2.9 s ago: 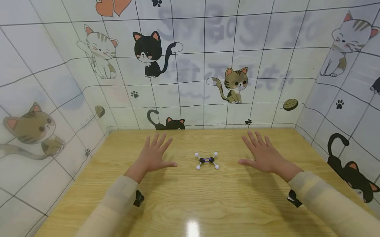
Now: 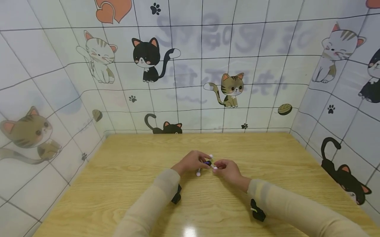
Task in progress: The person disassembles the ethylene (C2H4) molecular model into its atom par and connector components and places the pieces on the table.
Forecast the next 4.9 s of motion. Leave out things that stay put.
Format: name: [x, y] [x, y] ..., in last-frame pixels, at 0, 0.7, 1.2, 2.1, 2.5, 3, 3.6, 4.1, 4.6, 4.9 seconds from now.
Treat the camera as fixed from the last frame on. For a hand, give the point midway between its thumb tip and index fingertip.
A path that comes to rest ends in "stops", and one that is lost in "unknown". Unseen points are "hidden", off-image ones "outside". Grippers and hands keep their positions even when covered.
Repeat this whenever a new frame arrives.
black and white ball-and-stick molecule model: [207, 163] [207, 162] [204, 161] [201, 162] [201, 162] [200, 164] [187, 161] stops
small white atom ball: [215, 168] [215, 166] [213, 163] [211, 163] [211, 163] [211, 163] [225, 157] [240, 149] [251, 148] [253, 149]
small white atom ball: [211, 156] [210, 155] [206, 154] [201, 152] [200, 152] [199, 153] [186, 151] stops
thin white connector rod: [212, 166] [212, 164] [209, 162] [208, 162] [207, 162] [206, 163] [194, 160] stops
left hand: [214, 163] [213, 163] [210, 162] [210, 163] [209, 164] [208, 164] [195, 162] stops
right hand: [216, 168] [216, 166] [214, 163] [212, 164] [212, 164] [211, 165] [225, 158] [241, 149] [252, 148] [254, 149]

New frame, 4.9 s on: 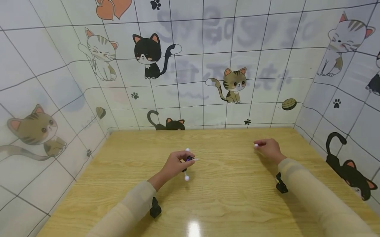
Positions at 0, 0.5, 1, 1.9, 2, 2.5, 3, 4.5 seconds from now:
black and white ball-and-stick molecule model: [189, 159] [189, 160] [189, 161] [192, 162] [193, 163] [194, 163] [196, 165] [189, 164]
small white atom ball: [188, 149] [188, 150] [188, 151] [190, 152] [191, 153] [193, 153] [195, 155] [188, 154]
thin white connector rod: [196, 159] [196, 160] [197, 161] [199, 161] [199, 162] [201, 163] [203, 164] [214, 159]
right hand: [257, 145] [257, 149] [257, 148] [239, 152] [235, 153] [219, 161] [208, 165] [216, 160]

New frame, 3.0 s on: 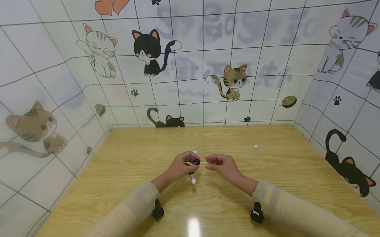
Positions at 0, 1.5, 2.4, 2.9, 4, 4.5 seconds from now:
black and white ball-and-stick molecule model: [196, 163] [189, 161] [190, 165] [186, 164] [189, 165] [191, 165]
small white atom ball: [195, 152] [188, 151] [189, 154] [194, 157] [197, 159] [200, 161]
thin white connector rod: [203, 161] [214, 157] [220, 149] stops
right hand: [208, 163] [216, 158] [223, 147] stops

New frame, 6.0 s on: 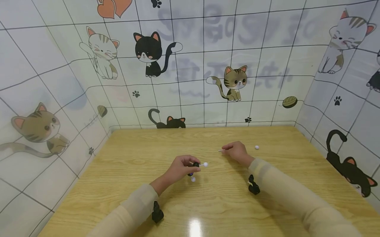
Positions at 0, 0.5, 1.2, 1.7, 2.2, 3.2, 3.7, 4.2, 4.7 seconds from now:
small white atom ball: [206, 165] [206, 166] [208, 166] [208, 166] [208, 167] [211, 166] [214, 168] [230, 158] [246, 150]
thin white connector rod: [202, 165] [202, 166] [204, 166] [204, 166] [204, 167] [207, 167] [209, 168] [201, 162] [201, 163]
left hand: [203, 167] [204, 167] [205, 167] [206, 168] [206, 169] [208, 170] [210, 172] [202, 165] [201, 166]
right hand: [224, 150] [215, 153] [210, 166] [209, 167] [209, 168] [212, 168] [216, 167] [232, 159] [248, 149]

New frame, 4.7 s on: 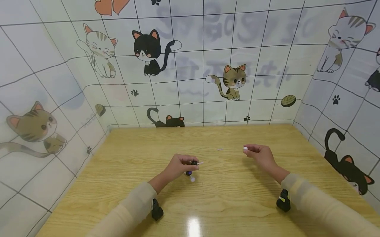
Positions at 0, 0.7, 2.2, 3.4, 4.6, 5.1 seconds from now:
small white atom ball: [245, 149] [263, 147] [262, 148] hidden [263, 148] [263, 148]
thin white connector rod: [201, 163] [204, 165] [206, 166] stops
right hand: [247, 148] [265, 147] [264, 148] [249, 151] [210, 168] [208, 169]

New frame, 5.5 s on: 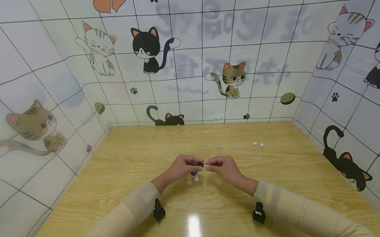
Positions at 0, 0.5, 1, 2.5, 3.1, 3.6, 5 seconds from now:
thin white connector rod: [207, 165] [208, 164] [209, 165] [220, 151] stops
right hand: [208, 166] [210, 165] [211, 165] [223, 151] [222, 151] [223, 151] [226, 149]

